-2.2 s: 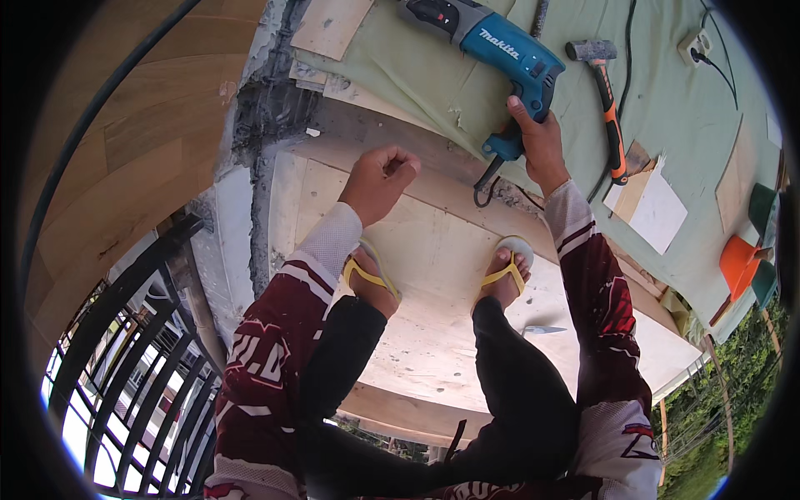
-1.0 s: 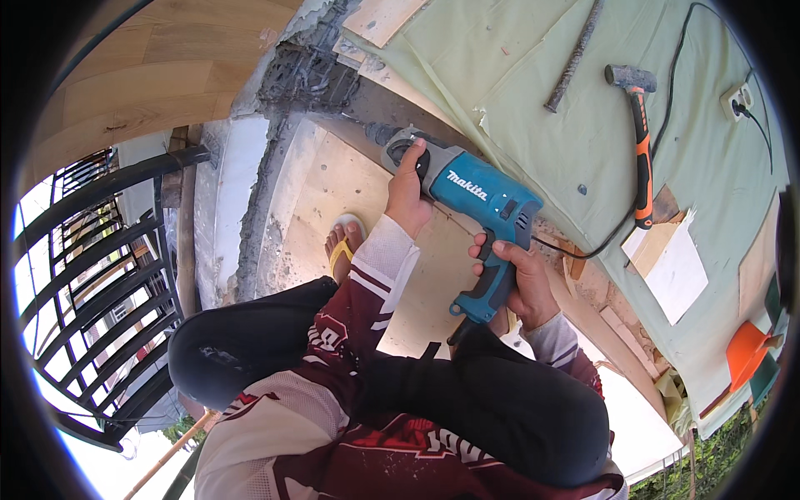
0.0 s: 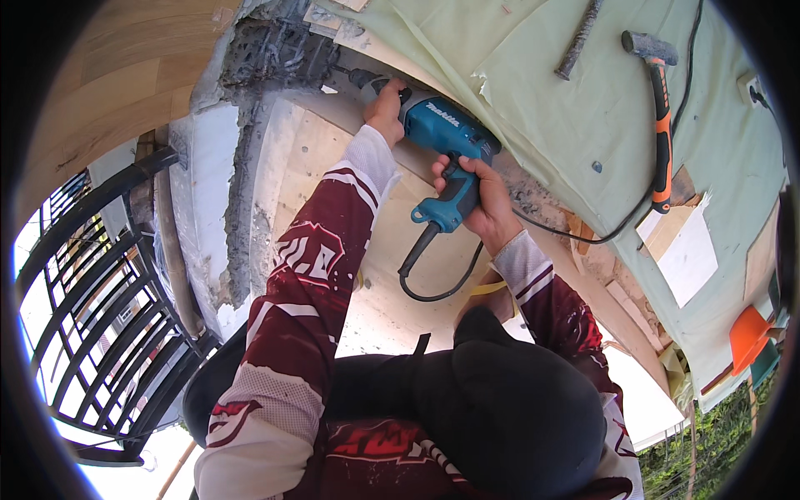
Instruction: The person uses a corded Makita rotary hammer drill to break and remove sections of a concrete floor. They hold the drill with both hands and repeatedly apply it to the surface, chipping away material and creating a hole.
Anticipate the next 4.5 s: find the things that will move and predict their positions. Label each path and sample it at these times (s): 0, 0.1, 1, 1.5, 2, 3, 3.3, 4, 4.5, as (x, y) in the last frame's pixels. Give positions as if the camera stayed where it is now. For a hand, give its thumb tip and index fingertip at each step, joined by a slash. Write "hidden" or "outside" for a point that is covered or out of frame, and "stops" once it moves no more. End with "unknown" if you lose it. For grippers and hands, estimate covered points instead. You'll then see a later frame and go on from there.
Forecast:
teal Makita rotary hammer drill: (438, 125) (433, 123) (421, 123) (423, 126) (424, 125) (431, 123) (424, 113) (422, 109) (423, 118)
left hand: (401, 81)/(403, 90) (398, 79)/(402, 87) (387, 86)/(385, 97) (384, 80)/(383, 91) (388, 80)/(387, 97) (395, 82)/(390, 86) (384, 69)/(387, 78) (383, 66)/(386, 73) (381, 75)/(385, 76)
right hand: (461, 159)/(445, 159) (458, 154)/(441, 154) (454, 142)/(440, 145) (454, 144)/(441, 145) (457, 140)/(451, 143) (462, 140)/(453, 141) (454, 136)/(447, 140) stops

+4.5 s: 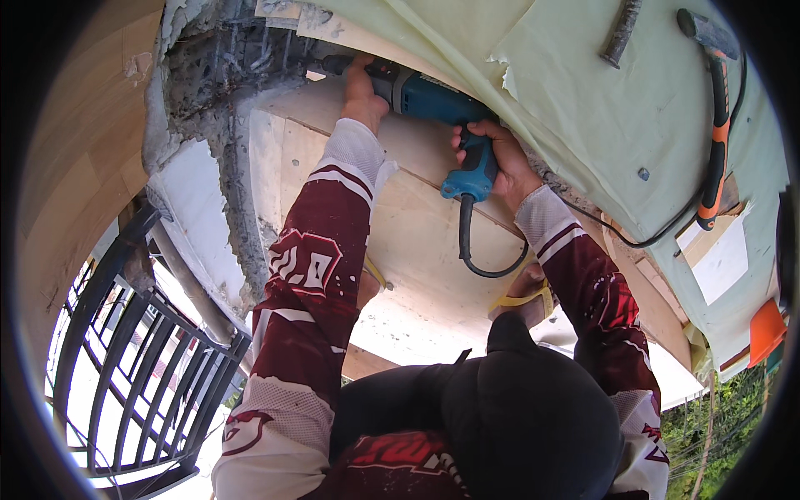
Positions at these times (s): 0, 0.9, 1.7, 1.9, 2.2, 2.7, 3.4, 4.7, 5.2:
teal Makita rotary hammer drill: (429, 100) (435, 108) (415, 95) (427, 106) (400, 93) (375, 88) (384, 86) (396, 87) (470, 123)
left hand: (368, 52)/(374, 51) (373, 59)/(380, 57) (351, 50)/(363, 49) (359, 56)/(371, 55) (331, 55)/(346, 53) (315, 52)/(334, 50) (319, 53)/(344, 53) (340, 39)/(350, 41) (401, 63)/(407, 67)
right hand: (467, 123)/(458, 128) (476, 139)/(468, 142) (458, 113)/(447, 118) (471, 132)/(458, 135) (432, 130)/(429, 136) (397, 130)/(404, 130) (408, 133)/(420, 128) (426, 121)/(422, 125) (513, 184)/(498, 178)

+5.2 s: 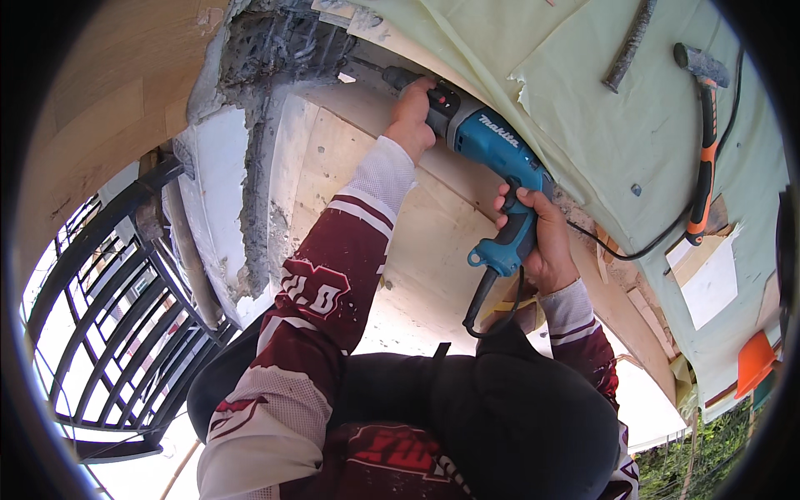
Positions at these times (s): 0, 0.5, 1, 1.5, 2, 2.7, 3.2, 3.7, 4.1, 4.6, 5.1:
teal Makita rotary hammer drill: (485, 137) (479, 144) (410, 78) (377, 46) (366, 71) (406, 94) (427, 115) (403, 131) (335, 178) (410, 217) (432, 214)
left hand: (430, 77)/(435, 82) (386, 93)/(408, 85) (332, 63)/(363, 48) (314, 59)/(342, 40) (307, 75)/(341, 49) (324, 82)/(361, 60) (332, 86)/(375, 69) (304, 110)/(348, 84) (269, 154)/(314, 114) (304, 168)/(361, 139) (339, 160)/(363, 143)
right hand: (519, 193)/(505, 187) (521, 236)/(528, 193) (463, 139)/(473, 89) (417, 84)/(432, 44) (394, 120)/(416, 59) (452, 166)/(469, 105) (485, 197)/(501, 134) (472, 220)/(485, 147) (406, 268)/(397, 186) (469, 297)/(488, 237) (484, 294)/(492, 242)

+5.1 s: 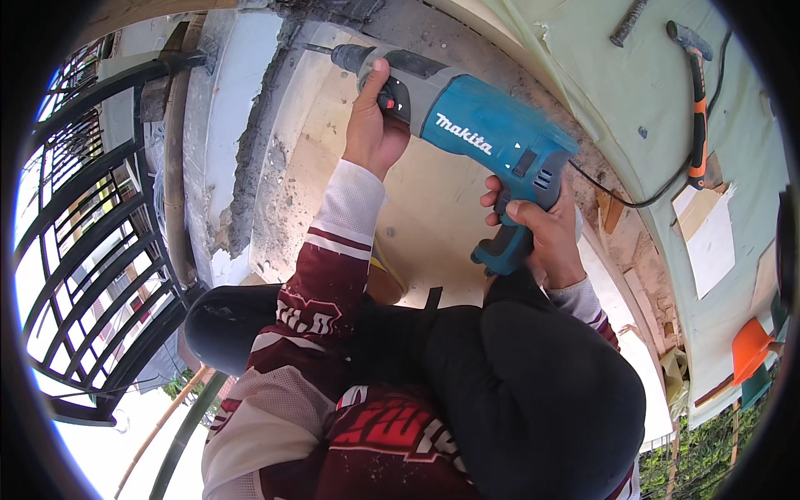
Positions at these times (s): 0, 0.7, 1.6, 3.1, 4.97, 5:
teal Makita rotary hammer drill: (462, 120) (440, 128) (415, 100) (407, 51) (463, 145) (455, 144)
left hand: (377, 60)/(396, 60) (381, 70)/(379, 77) (316, 59)/(353, 49) (323, 31)/(355, 26) (369, 73)/(391, 67) (364, 74)/(385, 68)
right hand: (514, 205)/(519, 155) (475, 190)/(476, 166) (462, 180)/(474, 140) (473, 113)/(479, 77) (507, 227)/(518, 192) (496, 225)/(508, 191)

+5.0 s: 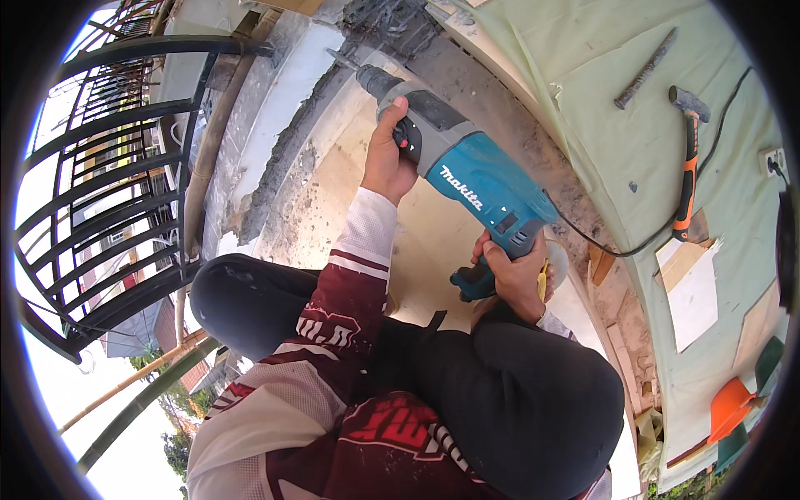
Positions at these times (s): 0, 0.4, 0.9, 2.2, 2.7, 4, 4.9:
teal Makita rotary hammer drill: (468, 170) (462, 162) (455, 118) (450, 166) (444, 144) (409, 95) (443, 169)
left hand: (406, 98)/(422, 98) (383, 94)/(409, 90) (352, 71)/(396, 61) (367, 105)/(395, 95) (337, 99)/(382, 80) (340, 76)/(381, 59) (350, 117)/(387, 106)
right hand: (491, 246)/(506, 219) (486, 244)/(500, 221) (505, 217)/(519, 171) (477, 246)/(497, 207) (496, 256)/(527, 170) (460, 157)/(473, 99) (484, 257)/(509, 204)

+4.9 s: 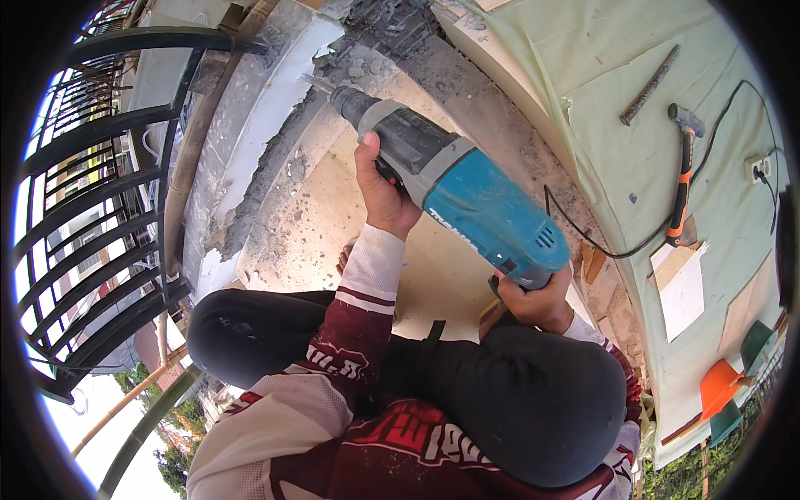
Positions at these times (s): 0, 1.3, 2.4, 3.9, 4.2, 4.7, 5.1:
teal Makita rotary hammer drill: (462, 191) (386, 145) (456, 220) (421, 232) (411, 229) (391, 221) (368, 177)
left hand: (363, 134)/(397, 120) (295, 120)/(350, 82) (359, 163)/(392, 144) (302, 182)/(377, 136) (297, 183)/(370, 135) (293, 176)/(356, 132) (286, 146)/(341, 106)
right hand: (501, 278)/(525, 225) (451, 229)/(446, 131) (502, 301)/(515, 231) (495, 345)/(512, 264) (483, 342)/(497, 264) (471, 331)/(478, 250) (437, 290)/(422, 183)

